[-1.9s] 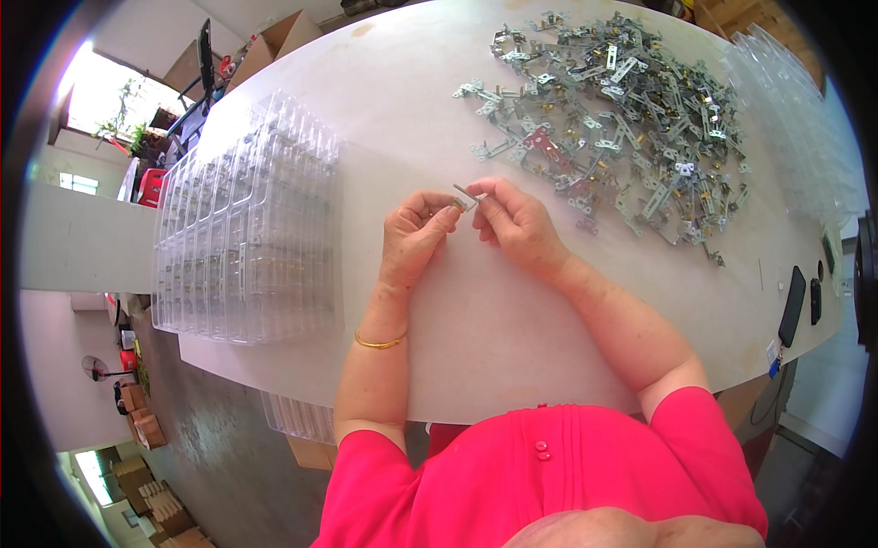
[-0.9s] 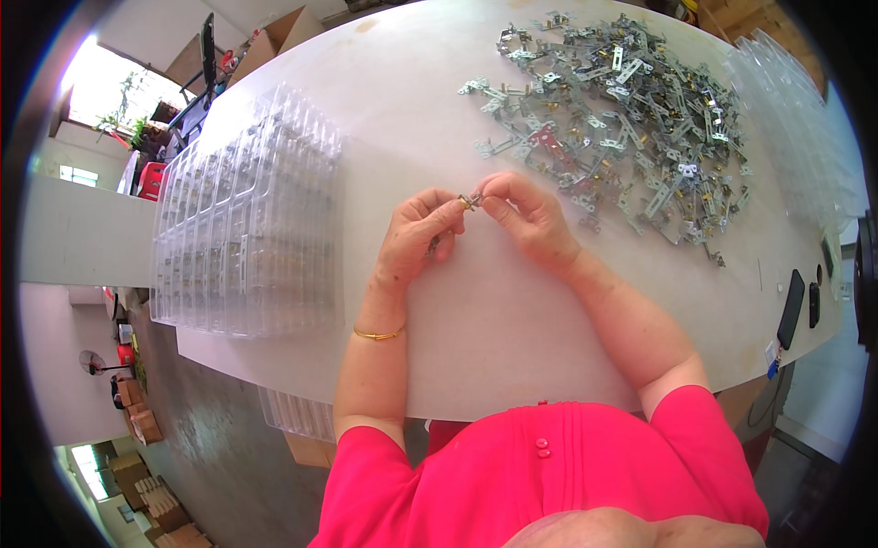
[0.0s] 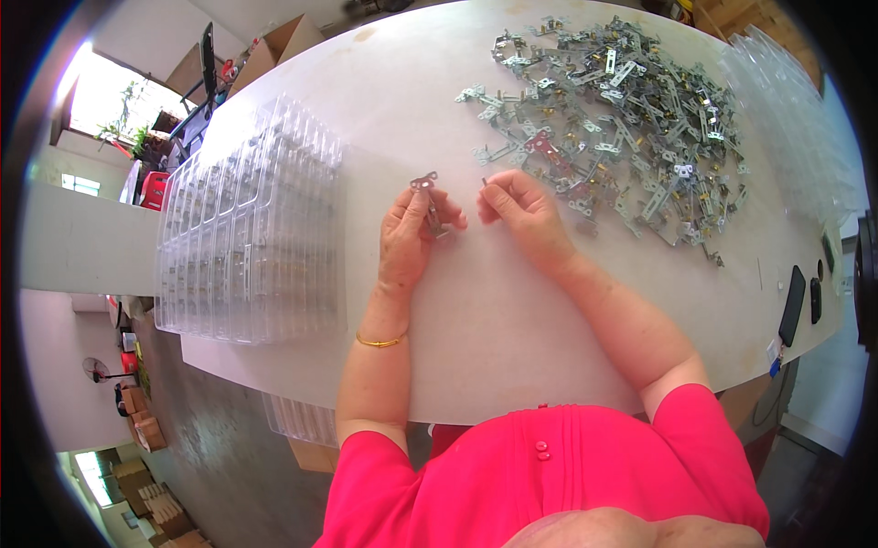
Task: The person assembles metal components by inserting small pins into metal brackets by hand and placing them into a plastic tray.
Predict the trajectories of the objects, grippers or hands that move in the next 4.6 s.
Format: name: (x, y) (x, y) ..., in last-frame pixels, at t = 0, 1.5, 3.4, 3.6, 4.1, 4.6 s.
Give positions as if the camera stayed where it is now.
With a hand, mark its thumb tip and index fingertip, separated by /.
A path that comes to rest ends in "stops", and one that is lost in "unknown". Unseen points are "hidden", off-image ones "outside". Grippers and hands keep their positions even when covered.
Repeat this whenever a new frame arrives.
metal hinge bracket: (431, 203) (248, 272) (248, 272) (248, 272) (248, 272) hidden
metal hinge bracket: hidden (479, 208) (460, 208) (453, 213) (462, 206) (452, 214)
thin metal pin: (486, 182) (487, 186) (475, 204) (482, 211) (488, 213) hidden
left hand: (421, 192)/(441, 192) (469, 212)/(466, 215) (460, 211)/(455, 208) (463, 211)/(453, 202) (452, 196)/(452, 200) (429, 220)/(427, 221)
right hand: (487, 188)/(481, 192) (491, 197)/(493, 194) (494, 206)/(490, 197) (502, 196)/(495, 189) (504, 187)/(501, 182) (596, 343)/(555, 352)

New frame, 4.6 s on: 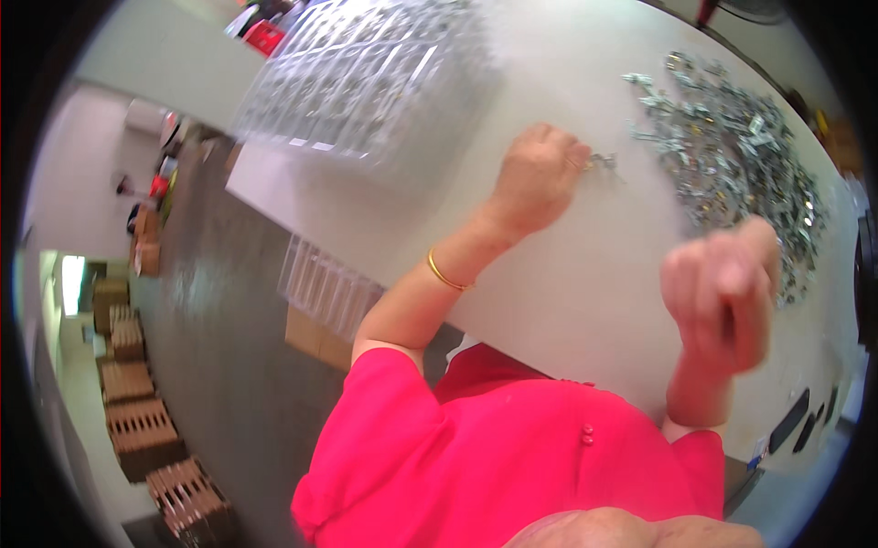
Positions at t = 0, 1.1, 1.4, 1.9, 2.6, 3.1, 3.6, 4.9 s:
clear plastic compartment tray: (327, 289) (337, 275) (340, 270) (318, 283) (245, 301) (247, 87) (357, 47) (364, 55)
left hand: (580, 151)/(571, 153) (375, 303)/(367, 302) (376, 304)/(371, 304) (332, 326)/(331, 324) (268, 332)/(272, 333) (255, 137)/(253, 149) (348, 76)/(339, 87) (294, 48)/(291, 61)
right hand: (746, 270)/(719, 264) (789, 379)/(782, 382) (807, 348)/(803, 348) (748, 439)/(740, 443) (596, 537)/(579, 521) outside (674, 524)/(660, 524) (633, 505)/(613, 505)

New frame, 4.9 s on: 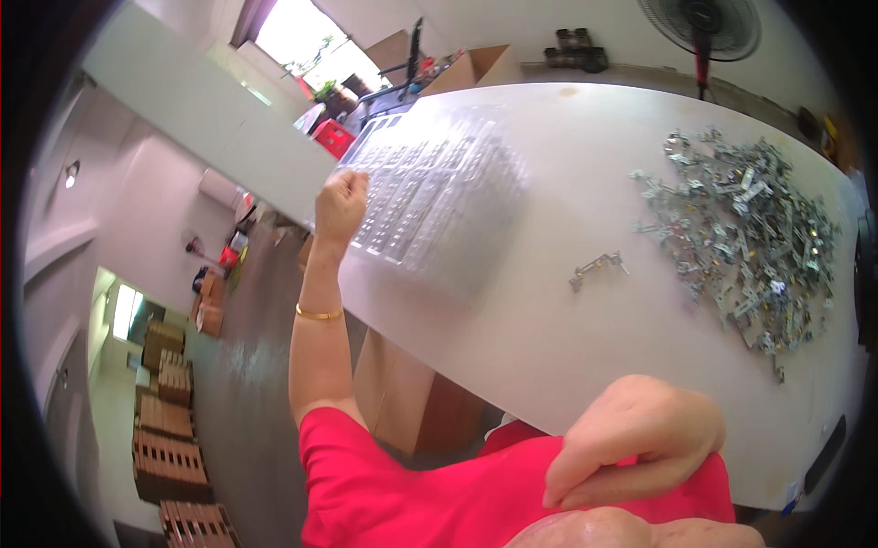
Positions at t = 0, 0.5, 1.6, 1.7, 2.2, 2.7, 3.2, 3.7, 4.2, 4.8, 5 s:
metal hinge bracket: (595, 264) (595, 264) (595, 264) (595, 264) (603, 258) (615, 272) (619, 289) (636, 310) (635, 298) (639, 305) (647, 298)
thin metal pin: (624, 269) (624, 269) (624, 269) (624, 269) (623, 267) (634, 280) (629, 278) (647, 281) (646, 289) (658, 284) (667, 279)
left hand: (364, 173)/(363, 183) (295, 212)/(298, 221) (304, 214)/(305, 206) (398, 253)/(402, 236) (608, 267)/(595, 251) (618, 277)/(613, 268) (618, 292)/(623, 283) (631, 311)/(639, 302) (634, 300)/(637, 286) (626, 311)/(643, 304) (631, 309)/(646, 297)
right hand: (578, 501)/(560, 497) (557, 464)/(545, 455) (519, 457)/(512, 452) (521, 461)/(517, 457) (632, 293)/(635, 290) (635, 288)/(637, 284) (635, 298)/(626, 284) (645, 288)/(641, 290) (651, 292)/(645, 296) (663, 288)/(658, 288) (671, 285)/(672, 280)

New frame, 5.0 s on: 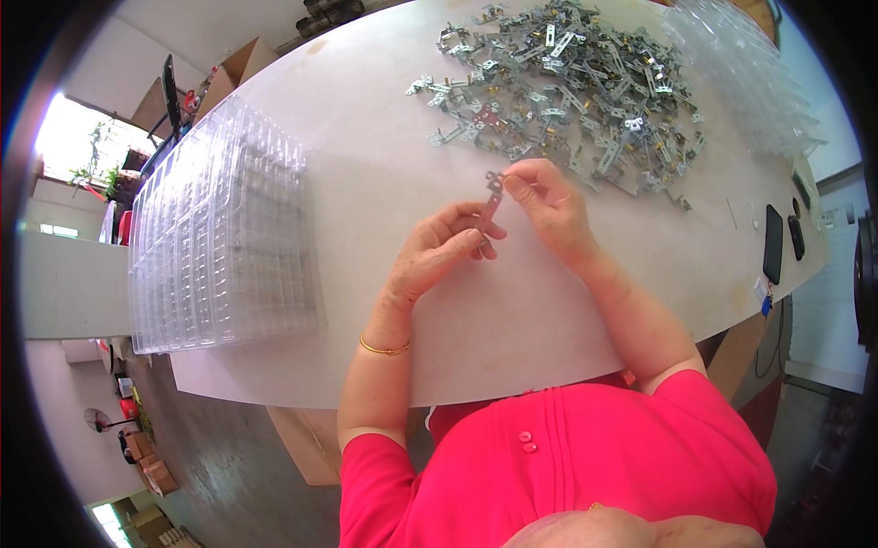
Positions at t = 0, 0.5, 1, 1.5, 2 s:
metal hinge bracket: (490, 208) (466, 192) (466, 195) (488, 223) (476, 211)
thin metal pin: (502, 177) (475, 203) (476, 214) (489, 184) (491, 175)
left hand: (478, 231)/(489, 207) (469, 221)/(460, 187) (467, 223)/(457, 188) (476, 238)/(486, 215) (475, 224)/(467, 208)
right hand: (510, 181)/(508, 175) (495, 210)/(493, 204) (491, 218)/(494, 216) (501, 191)/(497, 190) (502, 184)/(496, 183)

